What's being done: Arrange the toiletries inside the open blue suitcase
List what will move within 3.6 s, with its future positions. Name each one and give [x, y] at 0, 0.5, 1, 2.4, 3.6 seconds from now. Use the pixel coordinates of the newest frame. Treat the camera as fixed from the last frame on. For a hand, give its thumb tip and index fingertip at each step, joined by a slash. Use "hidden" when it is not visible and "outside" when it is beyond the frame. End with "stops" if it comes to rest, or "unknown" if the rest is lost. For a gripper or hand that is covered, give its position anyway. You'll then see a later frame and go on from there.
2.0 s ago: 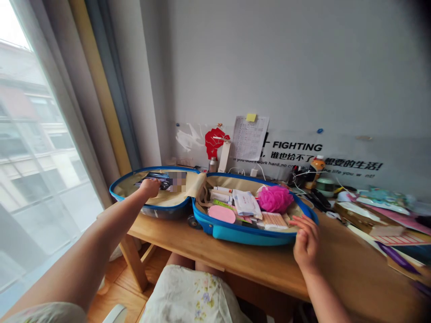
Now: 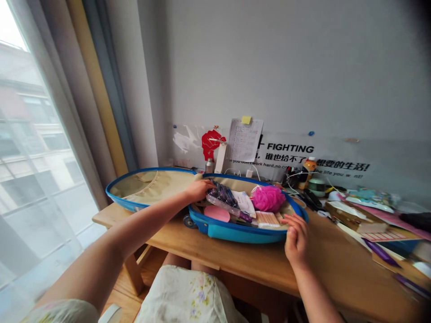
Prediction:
left hand: [208, 192]/[217, 189] [200, 195]/[212, 196] [201, 195]/[211, 195] [160, 210]/[165, 206] [193, 215]/[197, 210]
right hand: [291, 228]/[280, 221] [291, 228]/[280, 221] [291, 228]/[280, 221] [306, 230]/[295, 225] [355, 234]/[343, 231]

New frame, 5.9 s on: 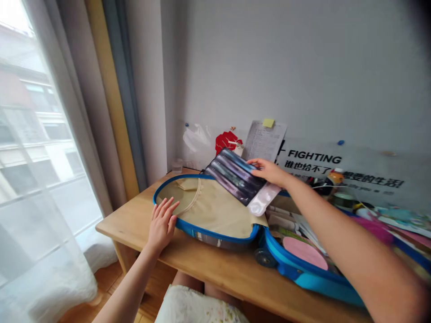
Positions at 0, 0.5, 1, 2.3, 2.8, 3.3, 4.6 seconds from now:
pack of dark toothbrushes: [240, 179] [207, 190] [206, 193] [208, 196] stops
flat white packet: hidden hidden hidden [311, 227] [308, 226] [299, 195] [186, 209]
right hand: [251, 172]/[247, 164] [215, 183]/[209, 180] [210, 188]/[210, 186] [305, 226]/[309, 221] [309, 228]/[307, 214] [301, 200]/[305, 189] [188, 206]/[187, 202]

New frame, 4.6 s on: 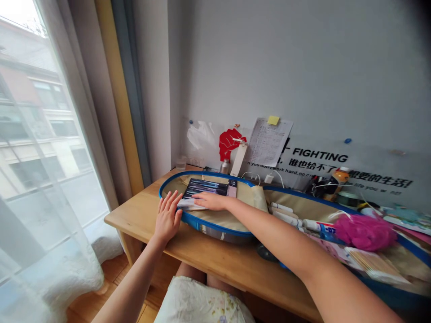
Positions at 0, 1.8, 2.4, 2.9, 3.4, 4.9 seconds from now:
flat white packet: [191, 204] [198, 210] stops
pink bath pouf: [364, 231] [206, 177] [190, 183] [179, 188] stops
red, white and blue toothpaste tube: [321, 228] [321, 228] [321, 228] [321, 228] hidden [200, 202]
left hand: [180, 208]/[182, 195] [180, 208]/[182, 196] [180, 208]/[183, 196] [180, 208]/[182, 196] [179, 208]/[182, 197] [195, 213]/[195, 210]
right hand: [193, 201]/[191, 197] [207, 177]/[210, 170] unknown

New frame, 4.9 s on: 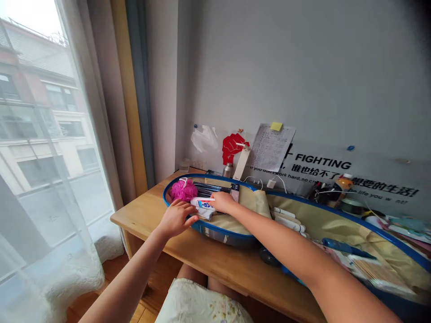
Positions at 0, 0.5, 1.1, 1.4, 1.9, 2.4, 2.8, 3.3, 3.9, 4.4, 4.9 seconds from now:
short white tube: [288, 223] [288, 223] [288, 223] [288, 223] [288, 223] [285, 222] [287, 223] [265, 192] [204, 196] [206, 199] [206, 199]
left hand: [198, 215]/[198, 211] [188, 217]/[191, 203] stops
right hand: [209, 203]/[212, 201] [205, 210]/[207, 204] [252, 184]/[250, 184] [305, 203]/[296, 202] [302, 226]/[294, 220] [292, 224]/[288, 221] [291, 225]/[288, 222] [268, 195]/[266, 192] [203, 198]/[206, 195] [207, 194]/[210, 193] [277, 200]/[272, 200]

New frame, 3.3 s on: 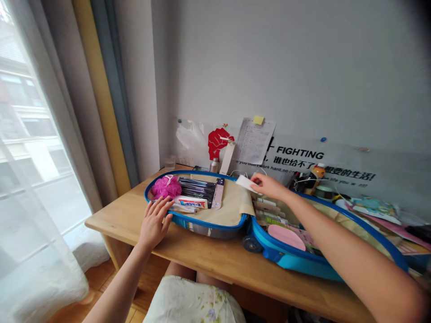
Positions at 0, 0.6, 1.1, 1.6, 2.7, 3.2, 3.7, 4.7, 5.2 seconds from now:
short white tube: [248, 184] [188, 192] [191, 196] stops
long white tube: [266, 205] [266, 205] [266, 205] [266, 205] [236, 183] [184, 197] [184, 201] [187, 203] [187, 203]
small white bottle: hidden hidden hidden hidden hidden [265, 203] [265, 203] [263, 201] [265, 191]
right hand: [251, 187]/[249, 184] [189, 194]/[192, 191] [192, 190]/[195, 189] [260, 191]/[256, 191] [238, 187]/[237, 185] [187, 199]/[188, 199] [187, 205]/[186, 200] [268, 206]/[264, 204] [268, 198]/[266, 194]

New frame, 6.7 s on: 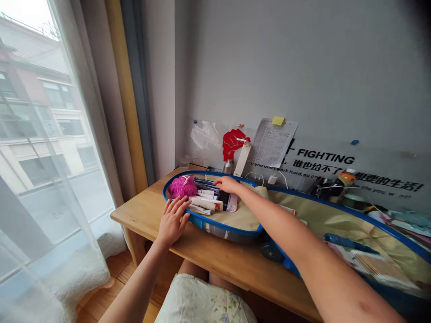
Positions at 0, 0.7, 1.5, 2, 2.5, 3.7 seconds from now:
tiny white tube: [302, 223] [302, 223] [303, 220] [226, 183] [211, 184] [212, 190]

